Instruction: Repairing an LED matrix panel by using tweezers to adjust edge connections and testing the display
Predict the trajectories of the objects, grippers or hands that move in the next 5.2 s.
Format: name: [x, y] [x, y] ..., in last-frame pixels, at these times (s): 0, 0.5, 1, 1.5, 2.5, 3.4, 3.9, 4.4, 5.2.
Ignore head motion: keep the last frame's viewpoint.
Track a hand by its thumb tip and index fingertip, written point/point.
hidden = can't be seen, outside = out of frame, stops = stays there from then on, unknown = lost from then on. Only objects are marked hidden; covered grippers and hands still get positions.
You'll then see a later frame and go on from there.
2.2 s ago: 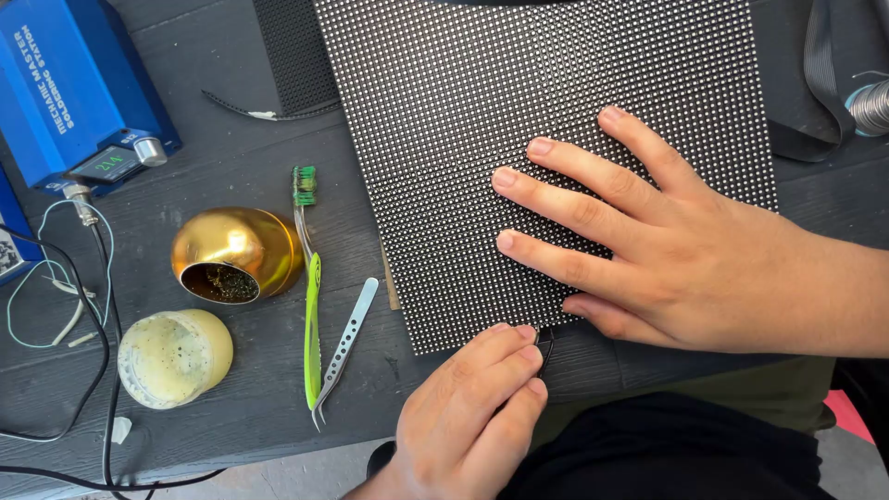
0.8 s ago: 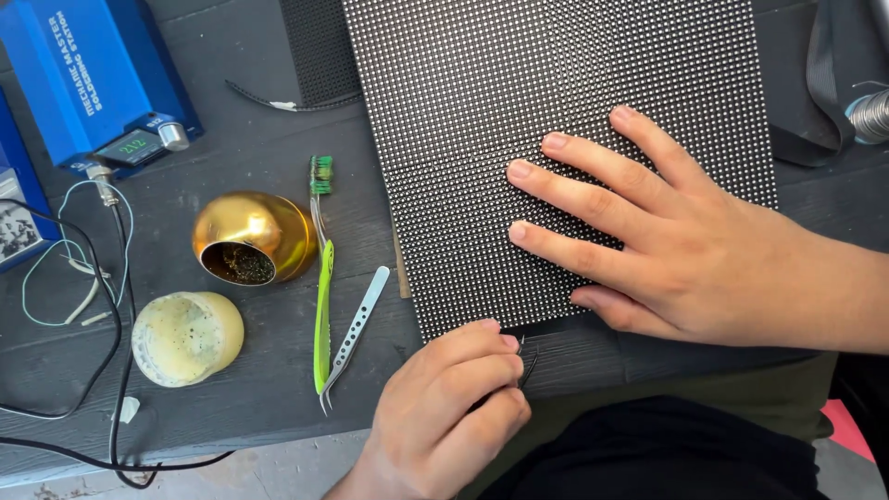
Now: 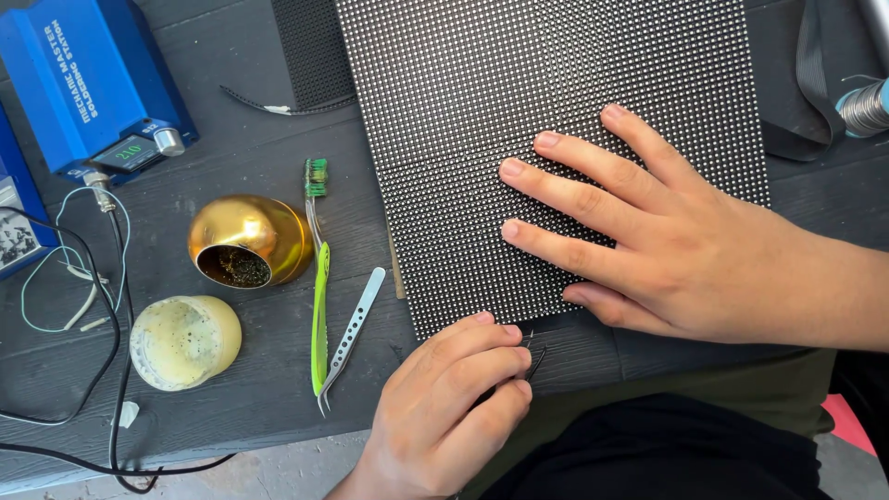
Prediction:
black curved tweezers: [526, 376] [545, 372] stops
left hand: [522, 392]/[525, 386] [542, 385]/[540, 380] [544, 373]/[541, 351] [544, 371]/[542, 366] stops

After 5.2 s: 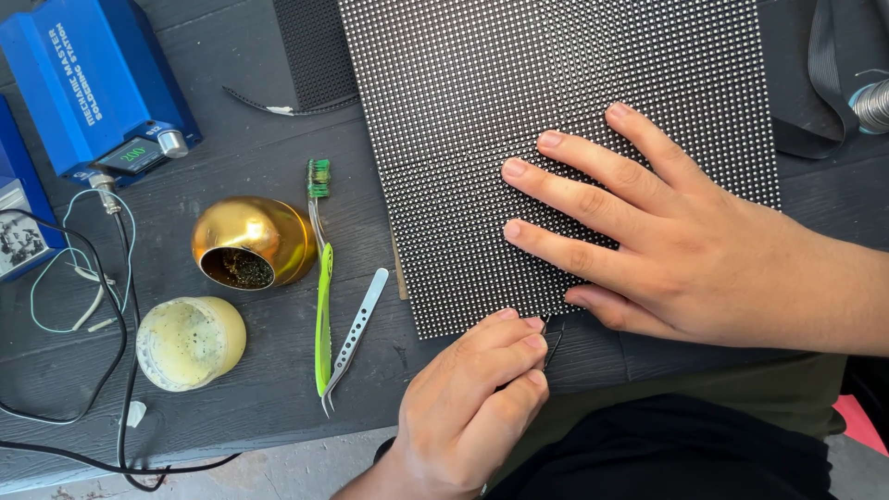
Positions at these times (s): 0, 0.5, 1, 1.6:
black curved tweezers: [545, 369] [546, 370] [558, 371] [530, 441]
left hand: [542, 375]/[541, 372] [542, 374]/[542, 372] [557, 378]/[547, 394] [565, 404]/[553, 416]
right hand: [564, 294]/[509, 229] [567, 296]/[511, 231] [580, 296]/[523, 233] [750, 51]/[713, 13]

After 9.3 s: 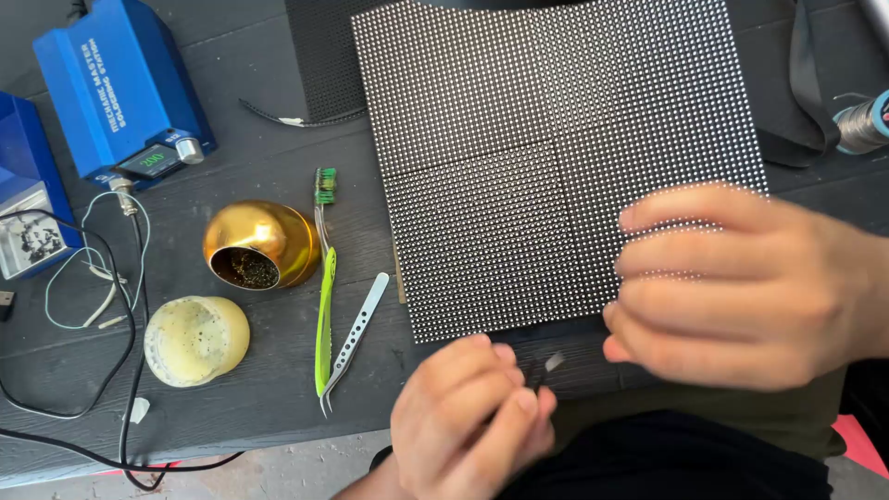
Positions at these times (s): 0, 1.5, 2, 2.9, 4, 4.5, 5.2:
black curved tweezers: [533, 389] [551, 361] stops
square LED matrix panel: [556, 142] [573, 134] stops
left hand: [548, 400]/[528, 396] [554, 366]/[538, 385] [554, 363]/[537, 382] [553, 363]/[536, 381] [552, 364]/[537, 373] [553, 369]/[538, 384] [553, 366]/[540, 381]
right hand: [608, 356]/[631, 322] [581, 288]/[525, 235] stops

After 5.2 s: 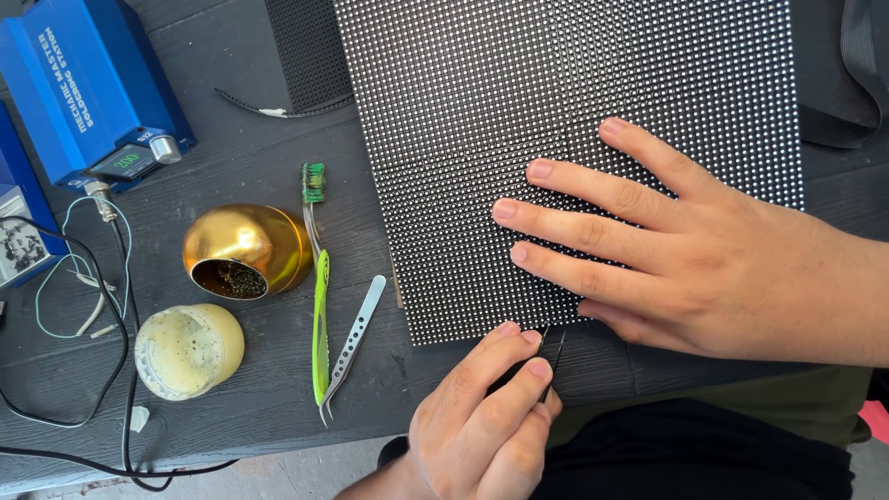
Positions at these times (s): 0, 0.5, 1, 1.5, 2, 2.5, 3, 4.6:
black curved tweezers: [547, 387] [548, 388] [548, 390] [561, 425] [581, 446] [555, 434] [525, 418] [547, 390]
left hand: [552, 392]/[538, 407] [552, 392]/[534, 410] [554, 394]/[535, 412] [581, 445]/[538, 456] [587, 466]/[564, 466] [575, 451]/[552, 467] [546, 412]/[535, 427] [563, 384]/[553, 398]

